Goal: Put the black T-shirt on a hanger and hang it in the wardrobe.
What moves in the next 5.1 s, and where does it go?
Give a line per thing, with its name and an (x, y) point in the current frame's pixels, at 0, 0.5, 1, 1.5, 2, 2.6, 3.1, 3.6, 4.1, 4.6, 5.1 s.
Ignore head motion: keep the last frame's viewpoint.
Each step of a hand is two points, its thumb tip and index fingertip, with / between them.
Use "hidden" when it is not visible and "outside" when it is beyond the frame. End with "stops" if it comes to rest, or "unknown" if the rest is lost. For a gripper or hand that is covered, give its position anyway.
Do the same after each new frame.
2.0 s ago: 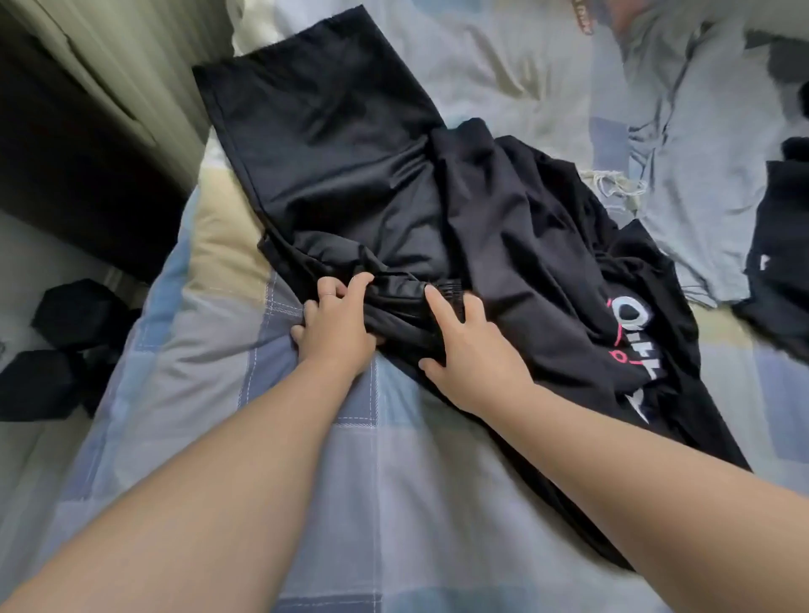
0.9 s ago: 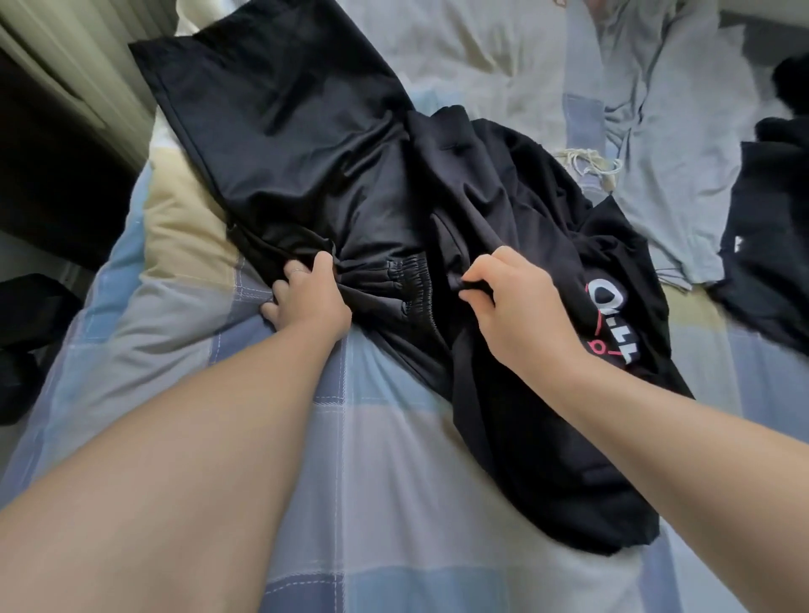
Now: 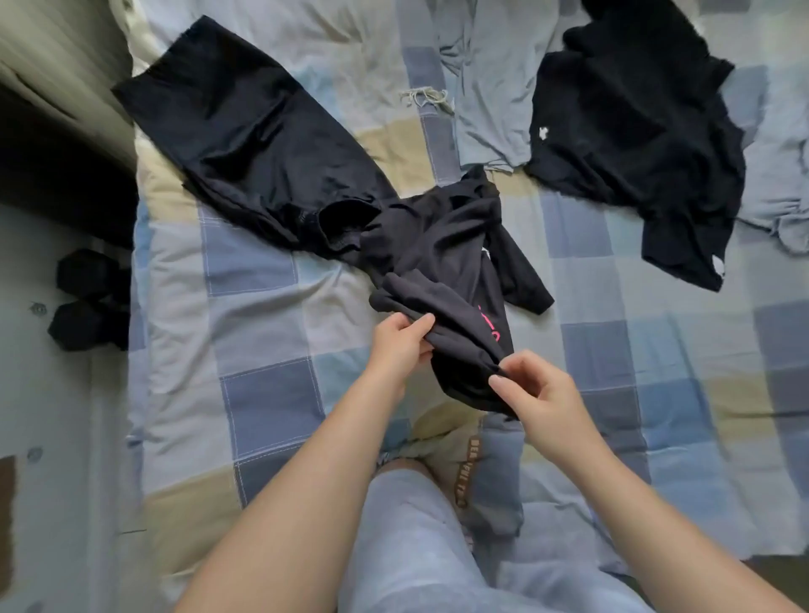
black T-shirt with printed lettering: (449, 291) (588, 401) outside outside outside outside outside outside outside outside outside
left hand: (433, 317)/(432, 322) (669, 511)/(694, 532) outside unknown
right hand: (491, 380)/(498, 388) (784, 546)/outside outside unknown

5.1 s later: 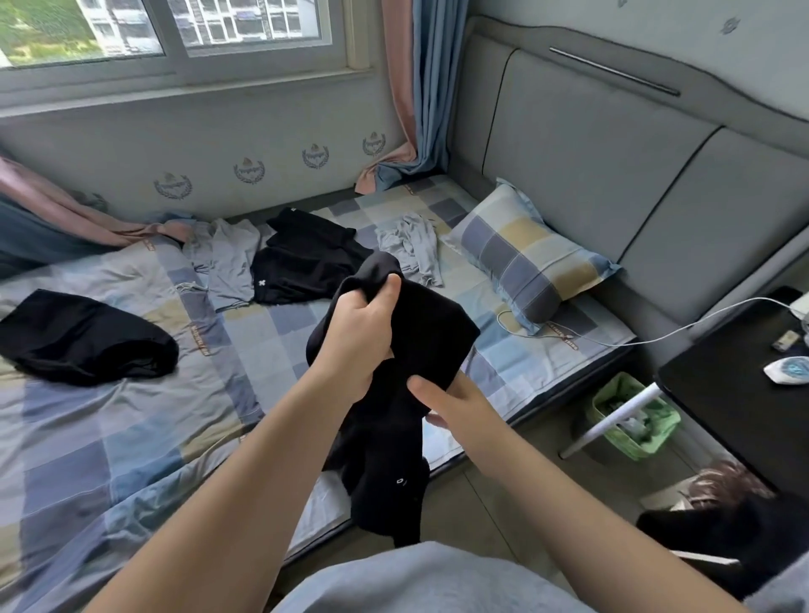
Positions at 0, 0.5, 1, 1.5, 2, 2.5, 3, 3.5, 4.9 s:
black T-shirt with printed lettering: (392, 386) (457, 399) (445, 425) (406, 412) (468, 418) (474, 397) (379, 459) (402, 441) outside
left hand: (394, 273)/(402, 286) (469, 366)/(460, 353) (410, 323)/(428, 334) (395, 295)/(413, 298) (430, 357)/(427, 342) (430, 379)/(433, 383) (427, 345)/(418, 366) (375, 368)/(366, 375) outside
right hand: (406, 378)/(404, 363) (492, 260)/(479, 281) (487, 319)/(477, 305) (451, 393)/(452, 417) (487, 324)/(471, 334) (548, 291)/(532, 288) (426, 388)/(429, 344) (465, 335)/(463, 351) outside

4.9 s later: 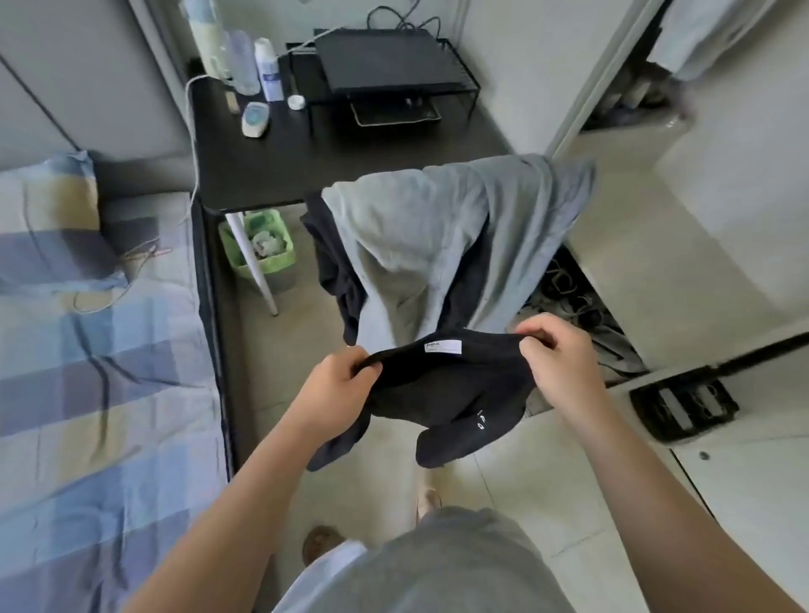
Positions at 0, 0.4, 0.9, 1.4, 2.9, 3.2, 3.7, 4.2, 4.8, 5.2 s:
black T-shirt with printed lettering: (436, 394) (630, 357) outside outside outside outside outside outside hidden hidden
left hand: (371, 362)/(362, 384) (571, 248)/(548, 269) outside outside unknown
right hand: (524, 348)/(506, 337) (701, 272)/(699, 257) outside outside unknown

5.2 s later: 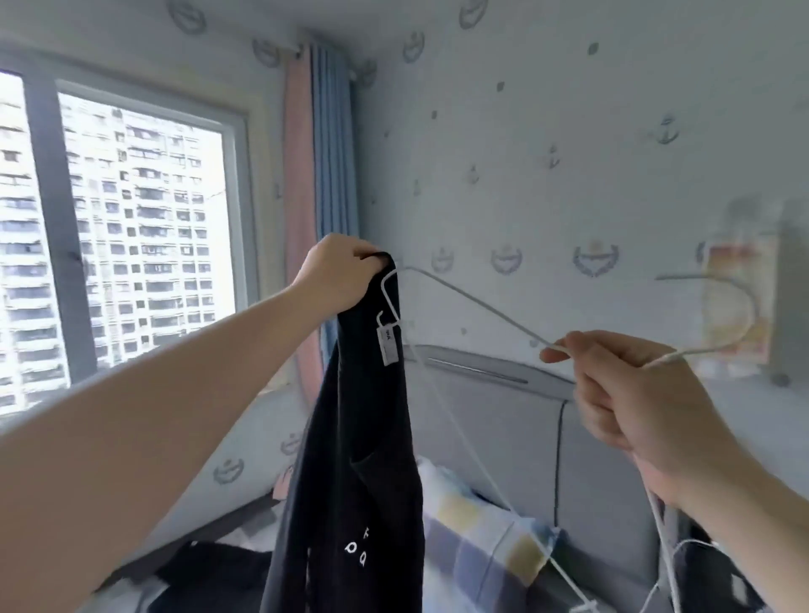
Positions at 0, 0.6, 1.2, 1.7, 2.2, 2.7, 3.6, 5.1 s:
black T-shirt with printed lettering: (360, 468) outside outside outside outside outside outside outside
white wire hanger: (556, 423) outside outside outside outside outside outside outside
left hand: (382, 257)/(390, 272) outside outside outside outside outside outside outside
right hand: (567, 334)/(545, 356) outside outside outside outside outside outside outside

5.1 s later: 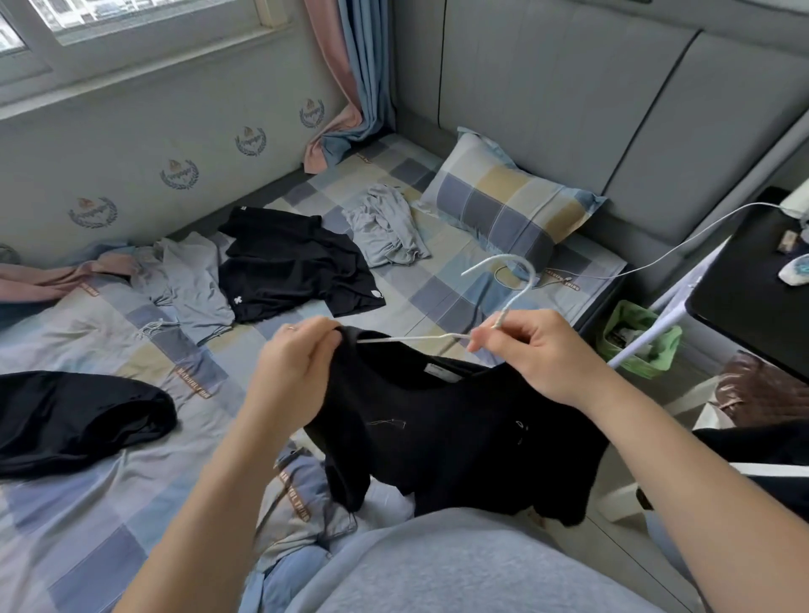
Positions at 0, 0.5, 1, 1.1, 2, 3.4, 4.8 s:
black T-shirt with printed lettering: (449, 430) (450, 421) (430, 416) (432, 418) (433, 433) (459, 408) hidden
white wire hanger: (474, 360) (486, 349) (480, 364) (482, 363) (462, 374) (483, 348) hidden
left hand: (329, 335)/(338, 342) (354, 362)/(354, 334) (297, 331)/(322, 326) (290, 329)/(314, 325) (354, 351)/(362, 350) (373, 334)/(373, 326) outside
right hand: (472, 328)/(474, 350) (490, 307)/(482, 331) (500, 341)/(489, 348) (504, 339)/(485, 347) (468, 357)/(458, 356) (597, 391)/(591, 396) unknown

